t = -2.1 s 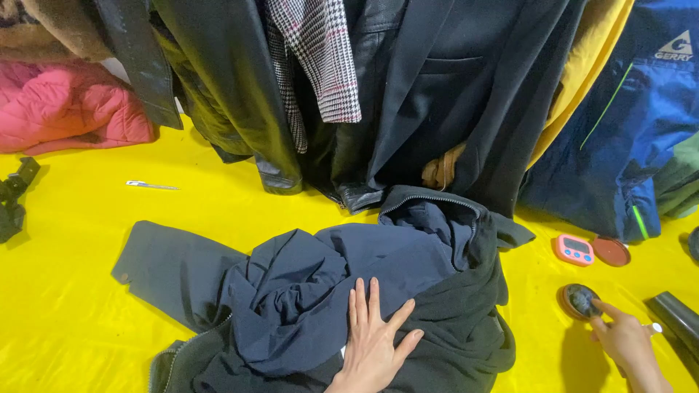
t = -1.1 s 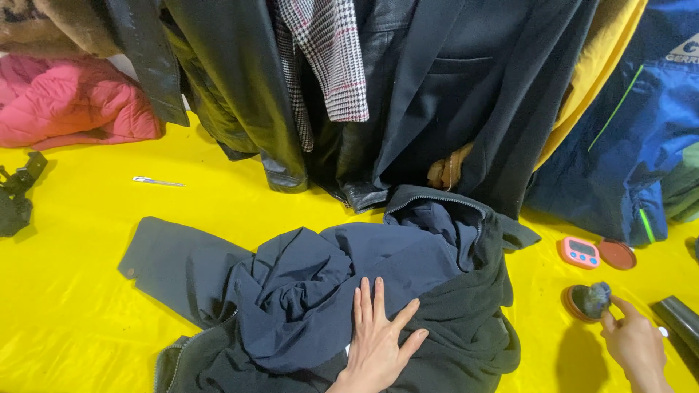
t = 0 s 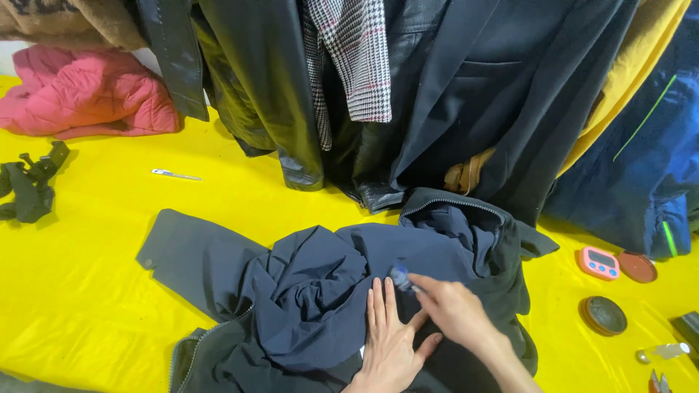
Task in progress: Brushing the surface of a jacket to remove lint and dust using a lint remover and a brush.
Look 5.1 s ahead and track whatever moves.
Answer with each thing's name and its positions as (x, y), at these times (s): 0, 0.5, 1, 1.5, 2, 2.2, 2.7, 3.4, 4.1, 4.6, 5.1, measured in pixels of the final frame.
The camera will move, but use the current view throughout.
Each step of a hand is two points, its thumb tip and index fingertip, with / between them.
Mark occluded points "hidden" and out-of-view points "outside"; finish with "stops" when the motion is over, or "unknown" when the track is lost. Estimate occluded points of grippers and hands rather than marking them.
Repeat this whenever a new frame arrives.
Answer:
small brush with blue-grey padded head: (407, 283) (440, 289) (461, 285) (477, 279) (456, 275) (418, 294) (418, 273) (477, 249) (465, 259) (607, 214) (447, 248)
left hand: (440, 332)/(432, 303) (440, 333)/(434, 303) (441, 335)/(437, 308) (442, 339)/(437, 310) (440, 336)/(438, 313) (440, 334)/(440, 311) (438, 334)/(437, 312) (443, 337)/(435, 309) (323, 333)/(311, 286) (317, 265)/(305, 236) (314, 261)/(306, 243)
right hand: (415, 293)/(407, 278) (452, 299)/(443, 287) (465, 301)/(461, 277) (484, 296)/(482, 276) (467, 290)/(458, 272) (432, 304)/(420, 290) (432, 284)/(419, 268) (483, 267)/(483, 247) (470, 278)/(473, 255) (601, 235)/(617, 213) (451, 268)/(453, 247)

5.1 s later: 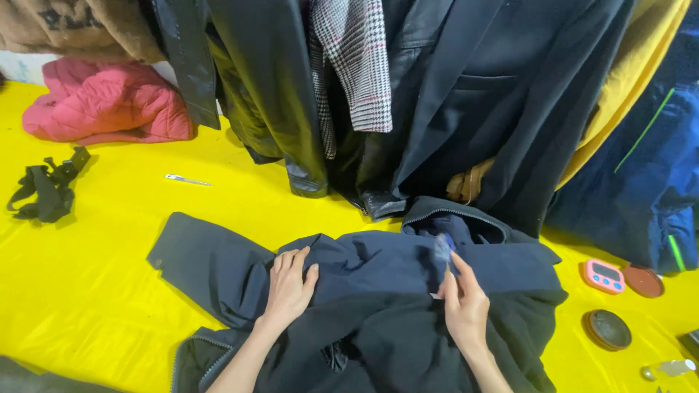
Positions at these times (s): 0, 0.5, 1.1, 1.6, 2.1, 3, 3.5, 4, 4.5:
small brush with blue-grey padded head: (446, 255) (448, 270) (447, 270) (456, 270) (455, 270) (414, 266) (570, 272) (609, 328) (607, 330)
left hand: (315, 265)/(309, 248) (313, 259)/(313, 253) (346, 265)/(335, 264) (359, 240)/(351, 227) (395, 331)/(391, 287) (319, 273)/(302, 254) (309, 270)/(295, 264) stops
right hand: (449, 275)/(451, 254) (450, 290)/(459, 269) (448, 291)/(456, 270) (455, 289)/(464, 269) (456, 288)/(464, 270) (412, 279)/(419, 265) (563, 291)/(573, 271) (618, 342)/(616, 331) (617, 341)/(615, 330)

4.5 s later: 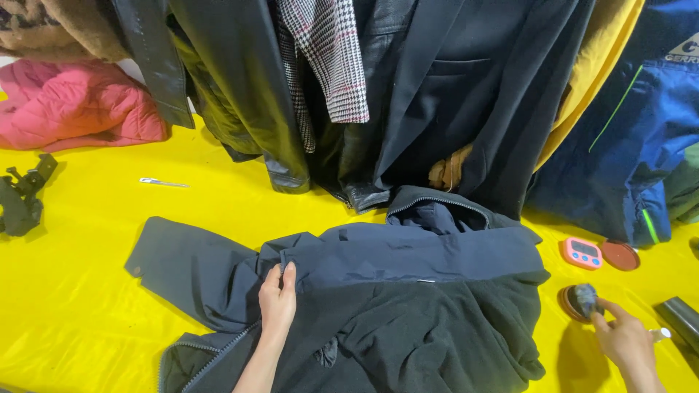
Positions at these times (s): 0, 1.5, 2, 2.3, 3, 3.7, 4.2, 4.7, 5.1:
small brush with blue-grey padded head: (588, 302) (300, 270) (335, 263) (346, 261) (373, 265) (401, 273) (368, 264) (317, 261) (312, 265)
left hand: (293, 268)/(282, 263) (284, 264)/(287, 259) stops
right hand: (597, 313)/(595, 302) (308, 287)/(304, 265) (353, 280)/(343, 260) (365, 283)/(356, 261) (389, 286)/(384, 266) (411, 288)/(410, 272) (384, 277)/(377, 270) (333, 275)/(324, 259) (327, 281)/(318, 262)

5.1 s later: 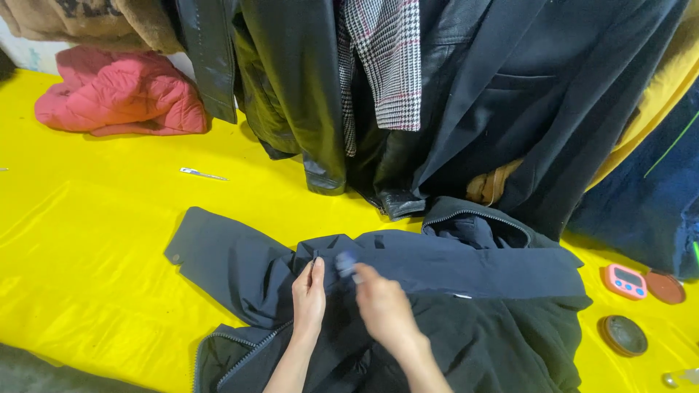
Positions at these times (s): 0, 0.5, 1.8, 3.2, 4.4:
small brush with blue-grey padded head: (351, 270) (383, 280) (342, 272) (402, 283) (631, 342)
right hand: (365, 286)/(355, 267) (399, 295)/(392, 288) (351, 291)/(345, 269) (423, 305)/(412, 290) (641, 361)/(640, 344)

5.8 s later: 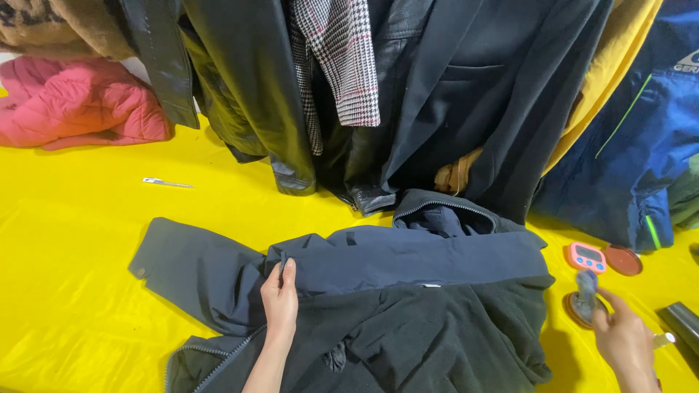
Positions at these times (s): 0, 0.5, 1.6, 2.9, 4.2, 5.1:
small brush with blue-grey padded head: (590, 290) (391, 256) (320, 286) (408, 260) (356, 273) (372, 260)
right hand: (601, 312)/(596, 292) (408, 270)/(399, 254) (340, 293)/(321, 281) (421, 269)/(411, 255) (377, 285)/(359, 269) (388, 270)/(380, 255)

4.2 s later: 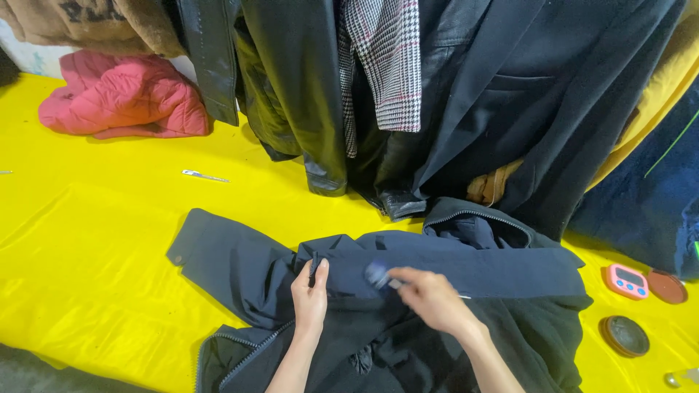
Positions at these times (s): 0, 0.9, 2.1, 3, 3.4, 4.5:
small brush with blue-grey padded head: (384, 278) (401, 266) (352, 268) (334, 289) (431, 289) (380, 266)
right hand: (405, 292)/(386, 275) (417, 278)/(408, 262) (363, 283)/(359, 263) (342, 306)/(340, 284) (441, 304)/(433, 292) (396, 279)/(388, 266)

